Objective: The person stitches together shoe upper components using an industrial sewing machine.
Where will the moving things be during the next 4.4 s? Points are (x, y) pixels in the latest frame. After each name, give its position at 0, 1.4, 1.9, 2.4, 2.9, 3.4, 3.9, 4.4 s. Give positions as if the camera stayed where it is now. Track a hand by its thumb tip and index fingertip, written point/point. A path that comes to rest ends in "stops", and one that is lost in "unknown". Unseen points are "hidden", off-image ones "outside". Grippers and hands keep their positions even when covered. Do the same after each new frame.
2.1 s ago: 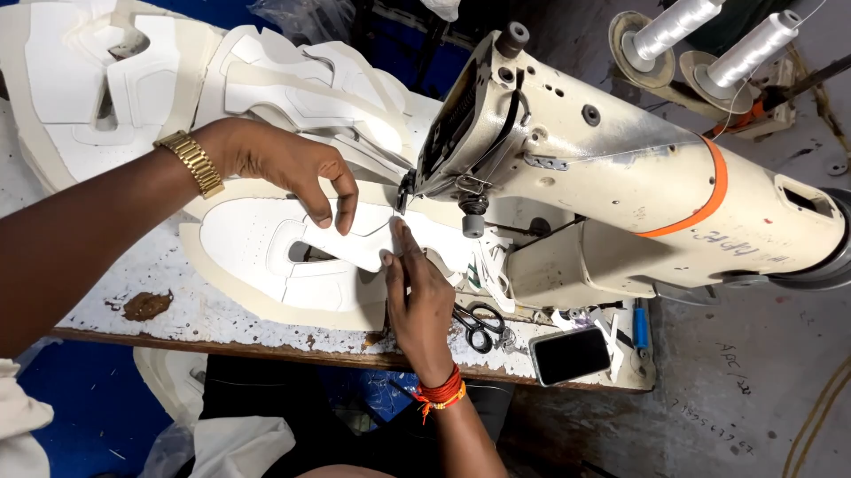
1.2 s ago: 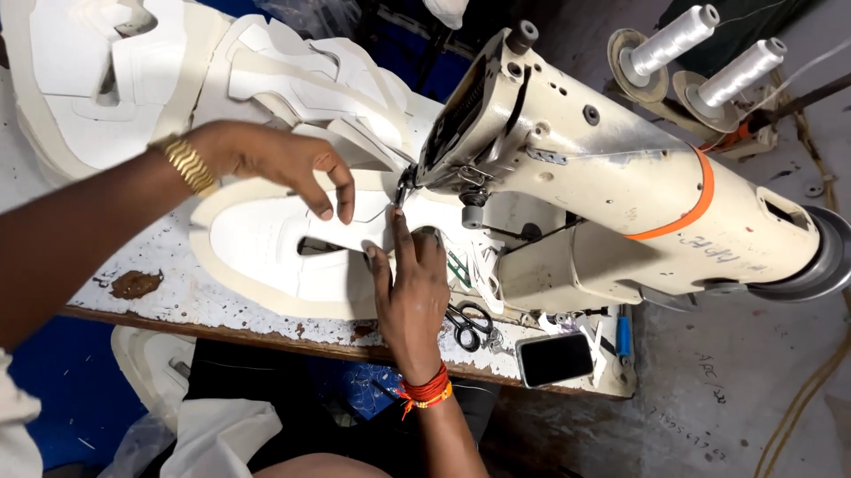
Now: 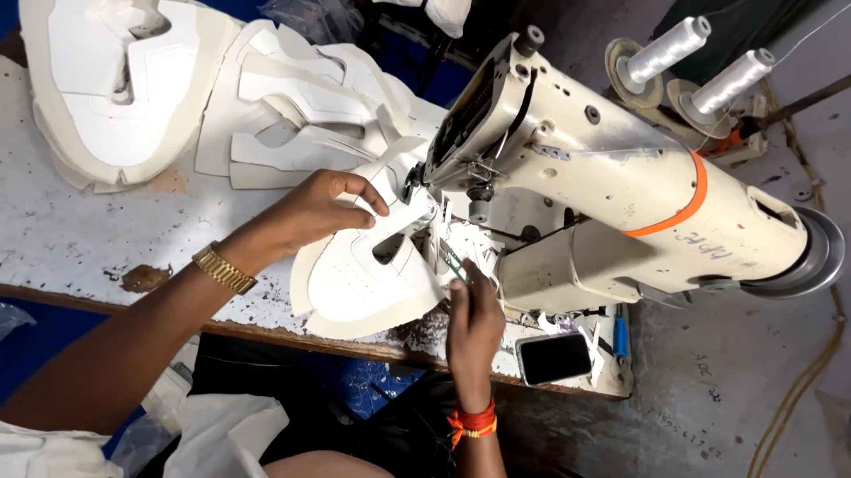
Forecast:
white and cream shoe upper: (383, 246) (422, 242) stops
left hand: (373, 227)/(379, 219) (397, 247)/(403, 217) stops
right hand: (461, 281)/(470, 260) (457, 279)/(473, 246) (446, 284)/(463, 248) (440, 287)/(458, 250) (439, 289)/(458, 250) (438, 289)/(457, 250) (437, 289)/(456, 248) (432, 287)/(449, 257)

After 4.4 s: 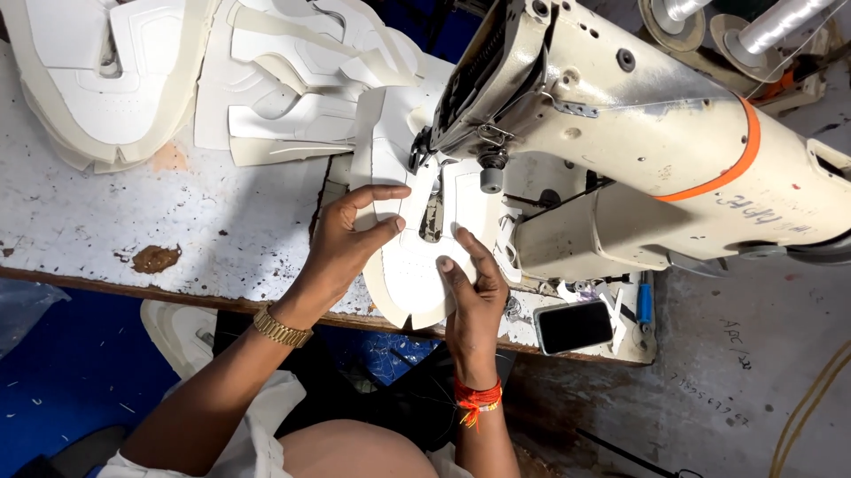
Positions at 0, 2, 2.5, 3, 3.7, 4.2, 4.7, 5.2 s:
white and cream shoe upper: (425, 215) (424, 182) (415, 179) (416, 192) (426, 183) (422, 183) (415, 175) (430, 195)
black-handled scissors: hidden (467, 287) (467, 287) (443, 293) (361, 244) (363, 245) (381, 260) (443, 290)
white and cream shoe upper: (312, 44) (312, 44) (312, 44) (298, 84) (286, 76) (301, 71) (283, 64) (301, 50)
left hand: (402, 223)/(407, 195) (412, 183)/(401, 160) (403, 183)/(391, 154) (344, 143)/(347, 135) (347, 179)/(332, 166) (346, 184)/(334, 163) (315, 131)/(295, 111) (423, 135)/(430, 134)

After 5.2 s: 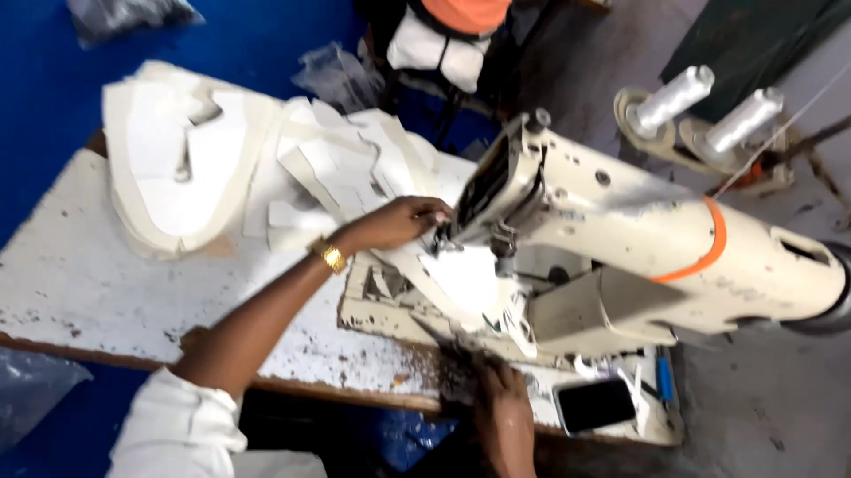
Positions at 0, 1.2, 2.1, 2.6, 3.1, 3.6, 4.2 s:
white and cream shoe upper: (445, 263) (414, 267) (427, 259) (428, 262) (428, 263) (421, 260) (419, 254)
black-handled scissors: (459, 352) hidden hidden hidden hidden (491, 336) (491, 336)
left hand: (440, 213)/(446, 212) (415, 258)/(413, 234) (417, 277)/(411, 239) (417, 260)/(412, 226) (424, 240)/(428, 213) (425, 233)/(435, 218) (417, 247)/(409, 214)
right hand: (485, 400)/(478, 357) (452, 267)/(448, 228) (456, 288)/(442, 261) (445, 284)/(446, 243) (453, 281)/(453, 241) (467, 297)/(457, 240) (457, 278)/(457, 237)

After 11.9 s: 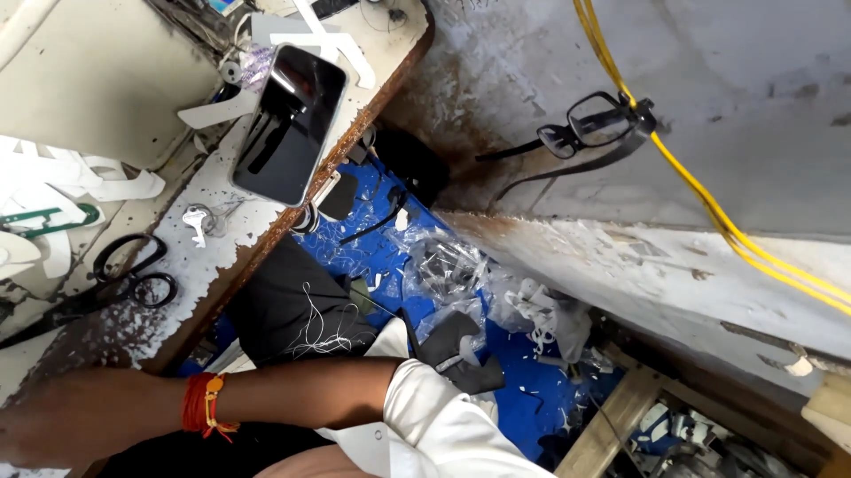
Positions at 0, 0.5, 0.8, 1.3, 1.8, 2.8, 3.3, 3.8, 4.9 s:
right hand: (24, 463)/(16, 448) (37, 434)/(31, 421) (32, 432)/(28, 426) outside outside outside outside outside outside

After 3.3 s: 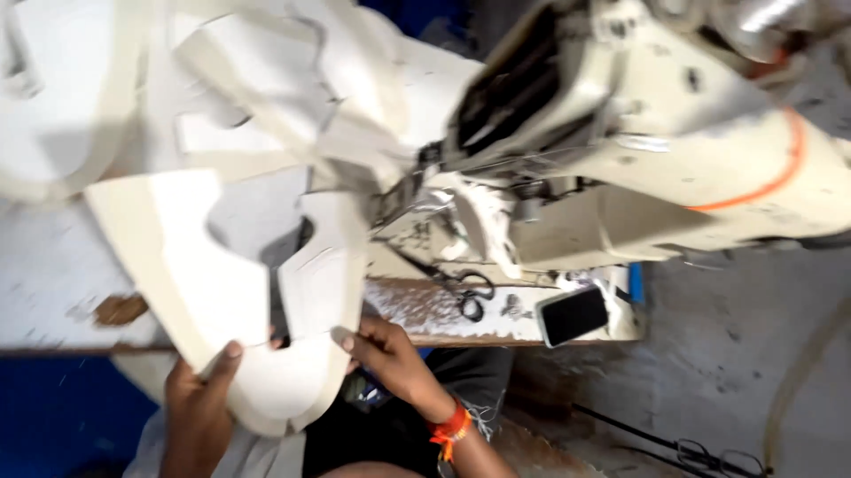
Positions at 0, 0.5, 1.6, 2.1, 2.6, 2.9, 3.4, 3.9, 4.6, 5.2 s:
white and cream shoe upper: (266, 305) (258, 300) (272, 317) (266, 311) (264, 310) (266, 309) (261, 317) (263, 318) (259, 327) (263, 320)
small white overlay piece: hidden (505, 212) (306, 306) (222, 308) (223, 310) (223, 311) (227, 320) (230, 319) (235, 318) (237, 314)
left hand: (237, 348)/(242, 331) (241, 339)/(235, 323) (243, 351)/(246, 330) (237, 344)/(237, 321) (249, 347)/(236, 318) (253, 348)/(238, 320) (240, 355)/(223, 332) (239, 356)/(225, 332) (241, 360)/(227, 326) (247, 358)/(231, 324)
right hand: (348, 337)/(337, 333) (505, 214)/(509, 198) (331, 332)/(316, 308) (248, 319)/(227, 299) (248, 315)/(227, 298) (248, 315)/(227, 297) (357, 269)/(346, 245) (338, 340)/(350, 287) (261, 296)/(247, 253) (238, 309)/(231, 270)

